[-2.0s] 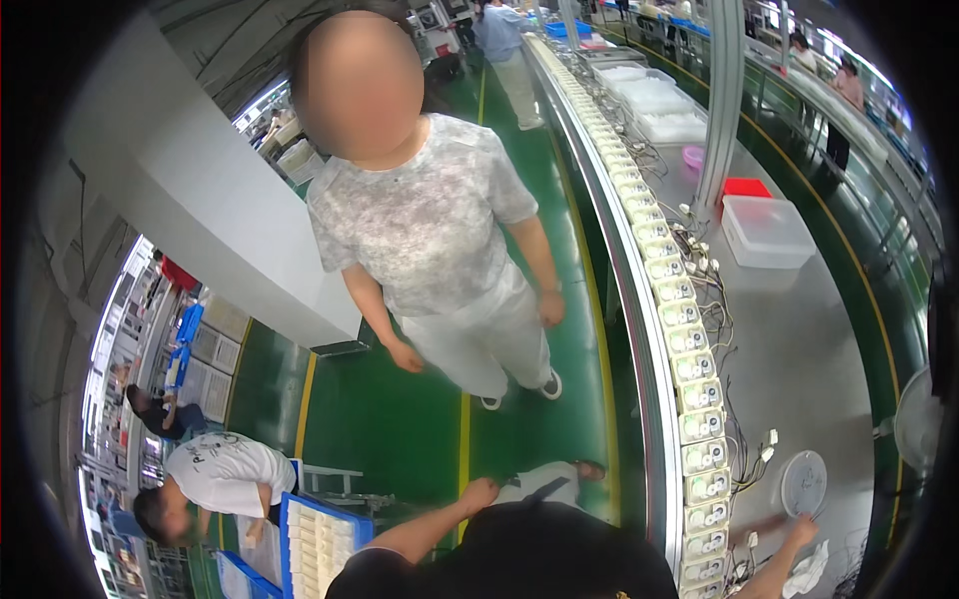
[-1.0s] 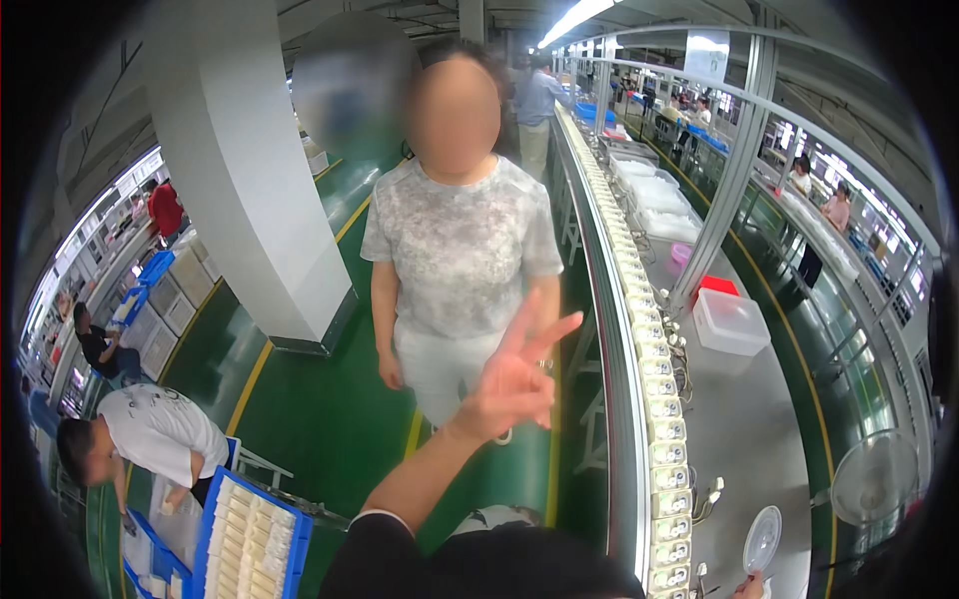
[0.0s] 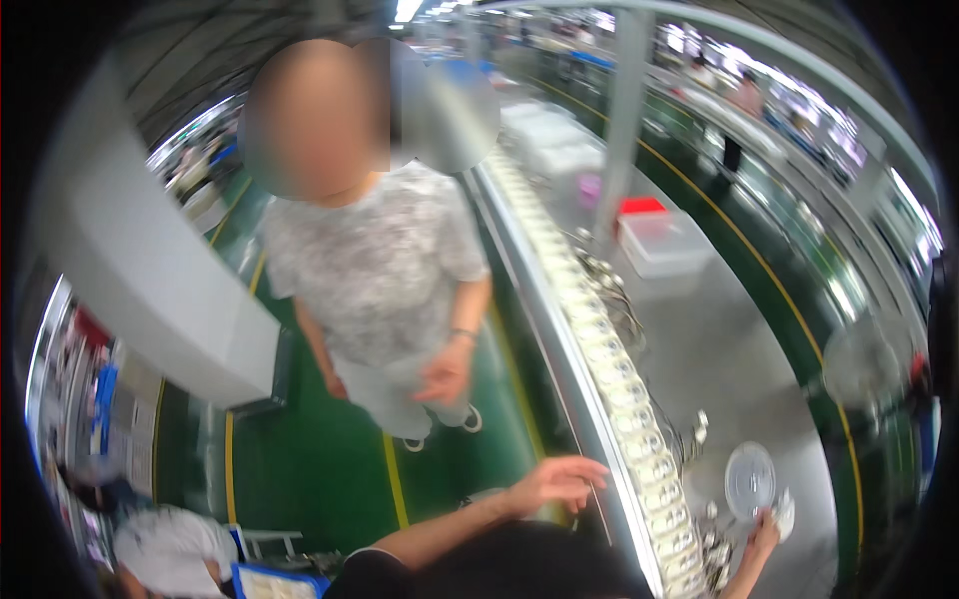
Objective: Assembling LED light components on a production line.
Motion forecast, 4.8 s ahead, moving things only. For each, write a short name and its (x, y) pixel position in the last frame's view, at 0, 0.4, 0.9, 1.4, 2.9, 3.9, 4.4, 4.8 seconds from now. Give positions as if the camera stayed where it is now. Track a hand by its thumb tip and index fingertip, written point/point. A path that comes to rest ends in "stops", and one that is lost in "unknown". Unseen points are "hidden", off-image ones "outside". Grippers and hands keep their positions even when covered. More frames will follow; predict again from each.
round clear plastic lid with small metal parts: (751, 482) (727, 490) (684, 472) (666, 497) (621, 484) (630, 473) (640, 467) (640, 479)
metal tweezers: hidden (767, 529) (721, 525) (704, 549) (671, 533) (653, 514) (666, 491) (665, 504)
left hand: (584, 489)/(604, 466) (623, 440)/(633, 443) (654, 448)/(665, 447) (634, 476)/(646, 457) (586, 481)/(600, 484) (596, 470)/(599, 477) (607, 464)/(608, 472) (608, 475)/(607, 483)
right hand: (771, 508)/(767, 510) (751, 518)/(740, 525) (707, 515)/(705, 510) (688, 539)/(684, 534) (652, 524)/(652, 518) (650, 521)/(656, 520) (665, 503)/(671, 502) (667, 515)/(670, 517)

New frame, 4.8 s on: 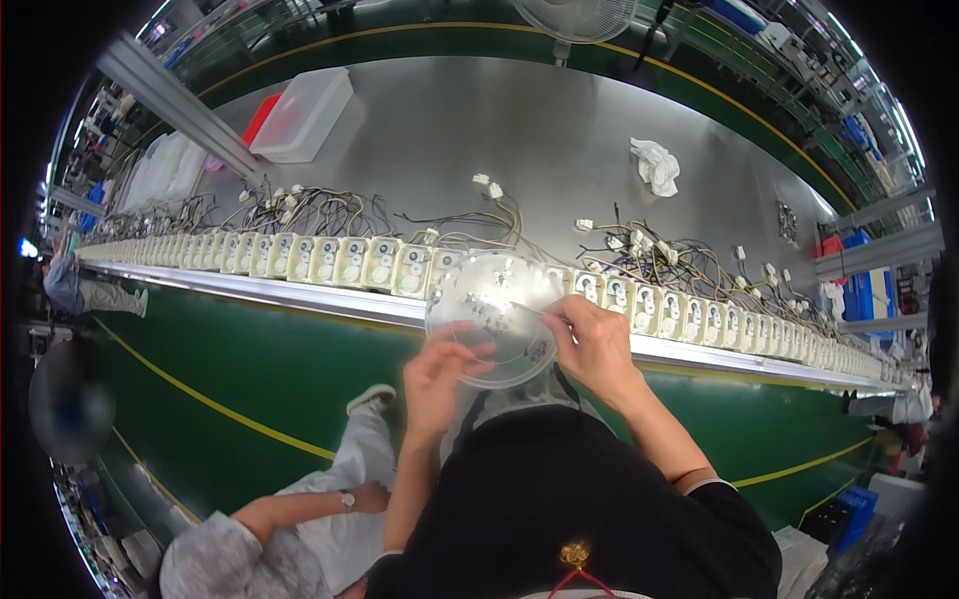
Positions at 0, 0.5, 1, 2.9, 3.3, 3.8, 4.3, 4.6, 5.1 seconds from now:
round clear plastic lid with small metal parts: (493, 319) (527, 309) hidden (587, 317) (582, 315) (589, 313) (591, 317) (595, 320) (601, 327)
metal tweezers: (539, 313) (584, 333) (653, 342) (705, 334) (708, 330) (709, 332) (712, 338) (663, 352) (638, 338)
left hand: (465, 353)/(473, 358) (490, 337)/(501, 331) unknown
right hand: (554, 318)/(559, 316) (598, 341)/(600, 343) (654, 344)/(654, 347) (709, 335)/(708, 342) (708, 336)/(707, 342) (709, 337)/(709, 344) (715, 343)/(714, 348) (661, 352)/(664, 352) (642, 346)/(646, 347)

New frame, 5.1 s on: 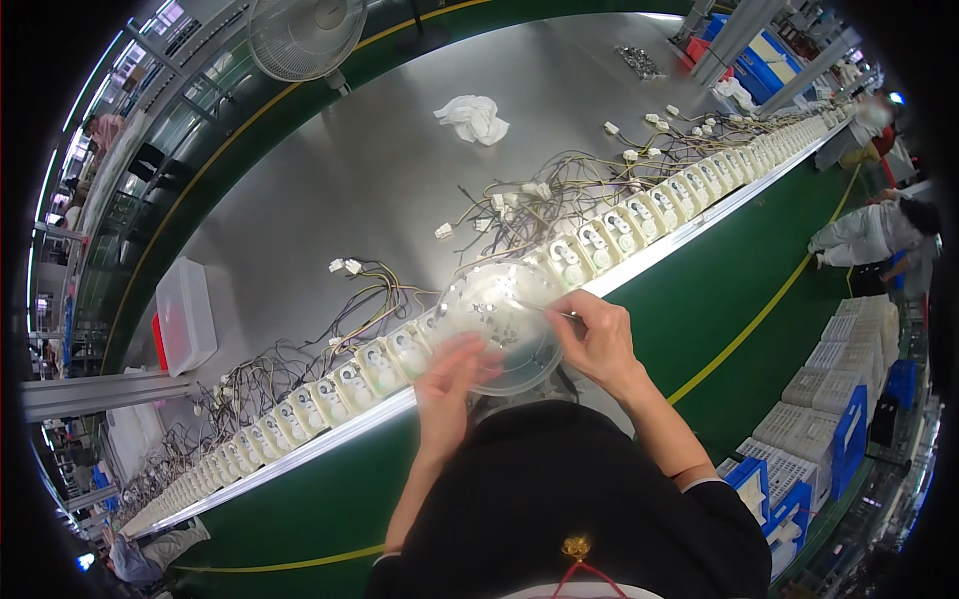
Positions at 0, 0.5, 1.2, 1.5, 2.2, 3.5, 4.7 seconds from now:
round clear plastic lid with small metal parts: (502, 328) (481, 332) (480, 329) (483, 329) (494, 334) (473, 341) hidden
metal tweezers: (545, 310) (606, 258) (606, 248) (607, 251) (537, 325) (583, 263) (521, 335)
left hand: (473, 361)/(485, 344) (453, 367)/(461, 349) (453, 365)/(461, 347) (455, 363)/(463, 346) (468, 366)/(478, 349) (446, 375)/(454, 358) unknown
right hand: (555, 315)/(560, 312) (613, 263)/(616, 264) (611, 252)/(616, 255) (614, 256)/(618, 257) (547, 329)/(551, 326) (588, 268)/(594, 268) (533, 337)/(534, 336)

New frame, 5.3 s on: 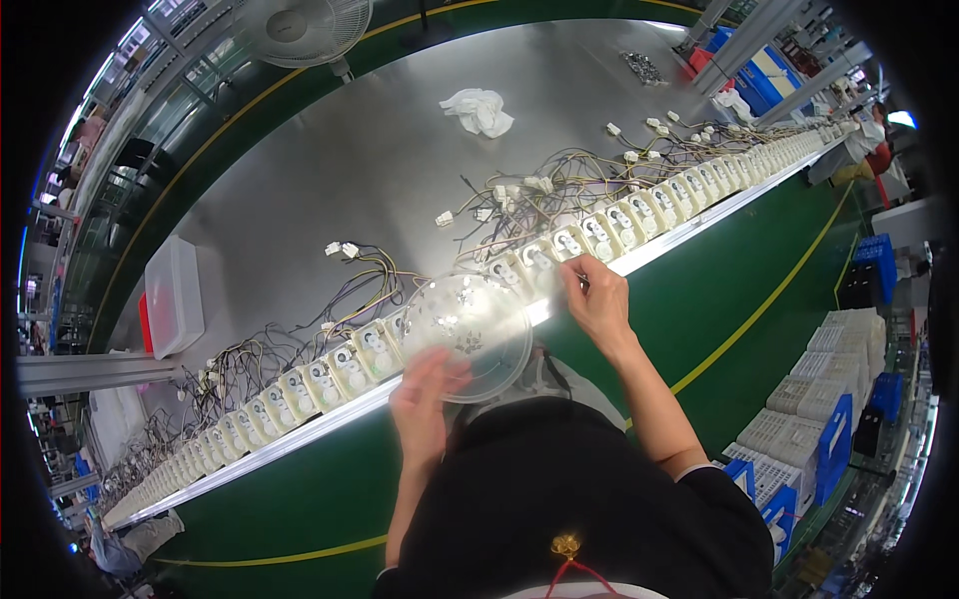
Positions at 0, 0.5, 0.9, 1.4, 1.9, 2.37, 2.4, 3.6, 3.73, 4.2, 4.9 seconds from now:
round clear plastic lid with small metal parts: (466, 337) (464, 338) (463, 338) (468, 340) (472, 343) (469, 345) (468, 346) (435, 363) stops
metal tweezers: (562, 265) (554, 266) (554, 266) (529, 306) (508, 319) (495, 321) (493, 322) (527, 274) (526, 272) (531, 273) (516, 318)
right hand: (565, 269)/(572, 272) (563, 270)/(568, 270) (565, 270)/(570, 271) (538, 310)/(542, 305) (514, 324)/(520, 320) (507, 325)/(511, 320) (506, 326)/(510, 321) (533, 277)/(541, 275) (532, 276)/(539, 277) (538, 280)/(543, 276) (517, 322)/(524, 317)

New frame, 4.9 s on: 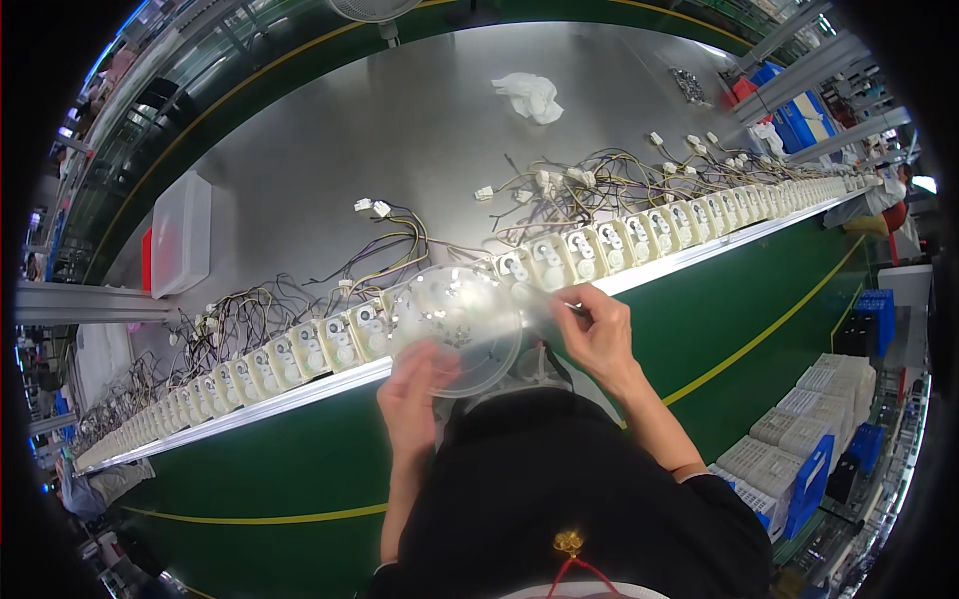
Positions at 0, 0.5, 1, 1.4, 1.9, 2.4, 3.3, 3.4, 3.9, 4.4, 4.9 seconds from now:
round clear plastic lid with small metal parts: (456, 332) (470, 337) (471, 337) (444, 343) hidden hidden (433, 357) (433, 359) (441, 359) (430, 360) (426, 362)
metal tweezers: (556, 299) (513, 307) (518, 306) (538, 270) (538, 273) (514, 304) (482, 325) (481, 328) (466, 329) (466, 333) (454, 331)
left hand: (426, 365)/(435, 349) (444, 370)/(454, 355) (446, 372)/(456, 356) (419, 380)/(427, 363) unknown
right hand: (556, 304)/(563, 300) (520, 312)/(523, 306) (522, 309)/(528, 309) (547, 273)/(553, 274) (547, 276)/(552, 276) (526, 307)/(530, 303) (487, 330)/(494, 324) (484, 331)/(491, 325) (470, 329)/(476, 323) (469, 337)/(474, 331) (466, 334)/(472, 331)

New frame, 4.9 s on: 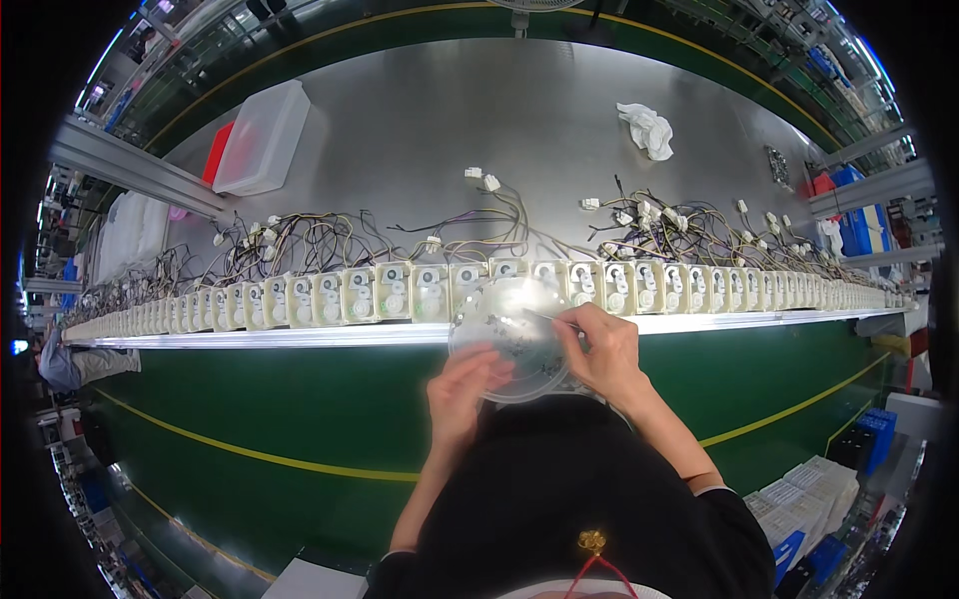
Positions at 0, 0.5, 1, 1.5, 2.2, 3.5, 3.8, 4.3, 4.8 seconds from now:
round clear plastic lid with small metal parts: (507, 340) (502, 341) (488, 342) (485, 340) (469, 340) hidden (393, 329) stops
metal tweezers: (551, 317) (593, 294) (607, 289) (624, 292) (616, 311) (562, 296) (563, 296) (575, 289) (587, 286)
right hand: (562, 324)/(568, 323) (596, 300)/(602, 304) (609, 290)/(616, 293) (624, 292)/(628, 291) (617, 315)/(622, 315) (555, 307)/(571, 313) (556, 307)/(574, 312) (569, 304)/(579, 299) (577, 297)/(581, 290)

